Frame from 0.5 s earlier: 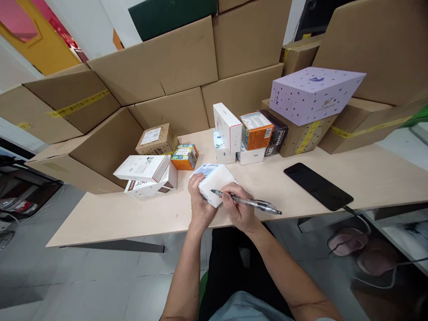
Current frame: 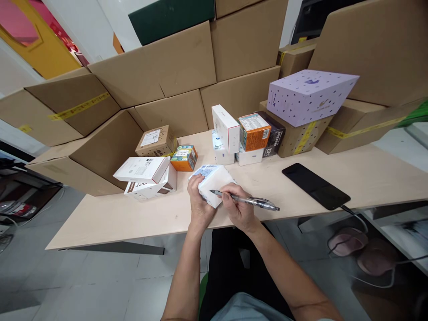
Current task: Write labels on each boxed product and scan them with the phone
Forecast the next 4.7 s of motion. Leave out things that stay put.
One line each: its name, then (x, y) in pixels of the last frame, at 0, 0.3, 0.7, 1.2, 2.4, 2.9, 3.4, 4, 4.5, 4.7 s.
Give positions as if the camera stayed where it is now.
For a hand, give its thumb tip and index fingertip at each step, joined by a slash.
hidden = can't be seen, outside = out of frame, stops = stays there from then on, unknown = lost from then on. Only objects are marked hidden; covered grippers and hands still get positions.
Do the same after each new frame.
white and blue tissue pack: (212, 183) (213, 182) (214, 183) (215, 184) (212, 183) (211, 183) (215, 184) (217, 186) (192, 143) (181, 143)
black and clear pen: (245, 200) hidden (261, 187) (265, 184) stops
black smartphone: (316, 185) (316, 185) (316, 185) (316, 185) (256, 204) (254, 205) (291, 186) (311, 187) stops
left hand: (221, 194)/(202, 178) (220, 194)/(202, 177) (220, 193)/(204, 178) (221, 194)/(204, 178) (220, 193)/(203, 178) (222, 194)/(203, 178) (221, 195)/(206, 179) (222, 199)/(215, 185) (199, 193)/(176, 183) (198, 193)/(179, 183)
right hand: (223, 195)/(220, 195) (249, 182)/(244, 178) (266, 183)/(259, 178) (282, 183)/(293, 168) (258, 218)/(258, 204) (255, 219)/(257, 205) (293, 196)/(296, 177) (237, 210)/(242, 175) (190, 162)/(198, 139) (177, 158)/(184, 139)

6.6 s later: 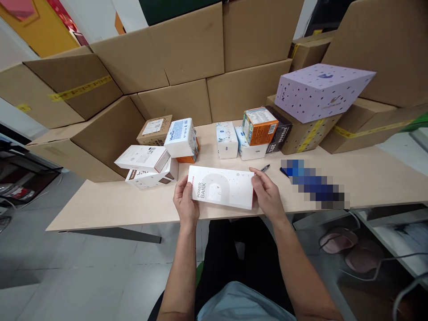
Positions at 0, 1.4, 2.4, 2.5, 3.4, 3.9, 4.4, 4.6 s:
black and clear pen: (264, 169) (258, 190) (267, 191) (268, 193) (281, 183) (279, 186) (278, 182) (271, 175)
white power bank box: (221, 187) (217, 185) (217, 176) (217, 176) (220, 186) stops
left hand: (191, 182)/(187, 177) (196, 182)/(189, 175) (213, 190)/(197, 170) (213, 190)/(198, 170) (205, 202)/(214, 185) (222, 206)/(226, 196) (240, 205)/(246, 195) (239, 205)/(246, 192)
right hand: (254, 177)/(250, 169) (250, 181)/(245, 174) (272, 185)/(261, 174) (275, 186)/(262, 176) (281, 181)/(277, 176) (272, 180)/(272, 183) (259, 176)/(260, 173) (253, 172)/(253, 173)

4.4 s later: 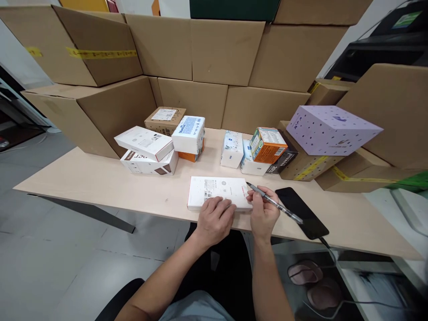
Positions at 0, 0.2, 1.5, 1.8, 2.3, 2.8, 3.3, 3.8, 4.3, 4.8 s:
black and clear pen: (274, 202) (270, 193) (262, 192) (263, 193) (274, 202) (261, 201) stops
black smartphone: (302, 212) (302, 212) (302, 212) (302, 212) (302, 212) (302, 212) (297, 209) (270, 219) (259, 217) (260, 216)
right hand: (258, 191)/(258, 189) (252, 186)/(251, 188) (246, 187)/(244, 189) (247, 187)/(244, 189) (265, 192)/(262, 182) (268, 196)/(264, 184) (293, 217)/(312, 203) (265, 232)/(276, 216) (252, 228)/(260, 217) (253, 225)/(261, 215)

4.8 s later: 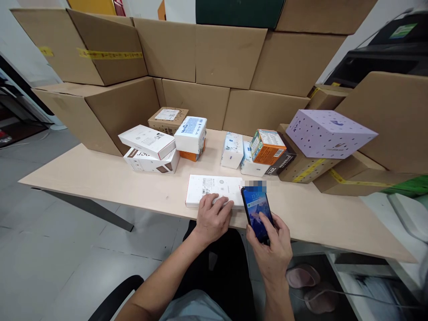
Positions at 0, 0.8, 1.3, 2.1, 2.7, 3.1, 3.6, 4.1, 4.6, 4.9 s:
black smartphone: (258, 214) (299, 208) (303, 208) (307, 210) stops
white power bank box: (217, 191) (217, 191) (217, 191) (212, 185) (213, 187) (168, 117) (179, 120) stops
white and blue tissue pack: (232, 150) (232, 150) (232, 150) (232, 150) (232, 150) (232, 150) (232, 150) (229, 148) (220, 190) (220, 189)
left hand: (227, 210)/(234, 202) (225, 210)/(233, 202) (226, 211)/(234, 203) (188, 195)/(177, 175) (176, 190)/(173, 176) (165, 126)/(152, 117) (216, 150)/(214, 146) (230, 160)/(230, 152) (204, 205)/(200, 177) (199, 178)/(204, 173)
right hand: (251, 223)/(259, 213) (294, 213)/(302, 208) (295, 211)/(304, 207) (235, 211)/(241, 193) (246, 209)/(251, 193) (242, 216)/(240, 207) (240, 216)/(238, 208) (240, 217)/(237, 211) (234, 208)/(241, 192) (241, 209)/(246, 195)

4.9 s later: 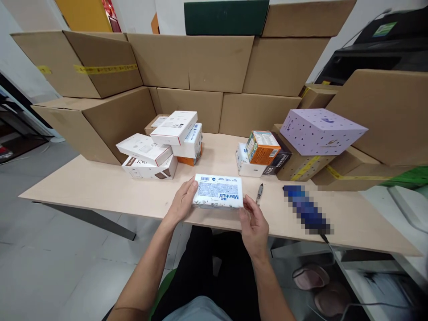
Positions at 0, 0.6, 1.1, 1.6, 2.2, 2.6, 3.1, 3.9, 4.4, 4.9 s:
black and clear pen: (259, 194) (259, 194) (259, 194) (259, 194) (259, 194) (259, 194) (255, 197) (256, 188) (252, 188) (271, 194)
left hand: (197, 183)/(202, 176) (200, 201)/(197, 174) (195, 190)/(198, 180) (190, 190)/(197, 182) (195, 196)/(197, 185) (198, 199)/(199, 184) (220, 205)/(224, 197) (227, 205)/(229, 195) stops
right hand: (240, 211)/(245, 196) (234, 210)/(239, 196) (240, 214)/(250, 194) (239, 211)/(246, 196) (239, 212)/(251, 195) (267, 203)/(262, 191) (261, 200)/(257, 199) (242, 185)/(242, 189) (240, 186)/(240, 191) (258, 185)/(256, 185)

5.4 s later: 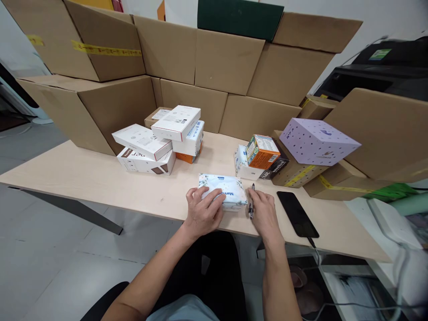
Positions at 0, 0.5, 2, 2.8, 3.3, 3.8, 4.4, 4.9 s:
black smartphone: (298, 214) (298, 214) (254, 206) (257, 206) (288, 213) (296, 212) (303, 215) (303, 215)
white and blue tissue pack: (223, 192) (223, 192) (223, 192) (223, 192) (223, 192) (215, 184) (218, 147) (222, 138)
left hand: (219, 204)/(226, 195) (220, 203)/(226, 195) (219, 203)/(226, 195) (220, 203)/(225, 196) (219, 204)/(226, 196) (216, 192)/(223, 185) (221, 161)/(227, 154) (266, 159)/(264, 127)
right hand: (256, 203)/(247, 189) (256, 203)/(250, 191) (249, 218)/(257, 209) (251, 218)/(258, 209) (284, 219)/(295, 206) (289, 215)/(299, 206) (266, 209)/(263, 203) (267, 210)/(264, 206)

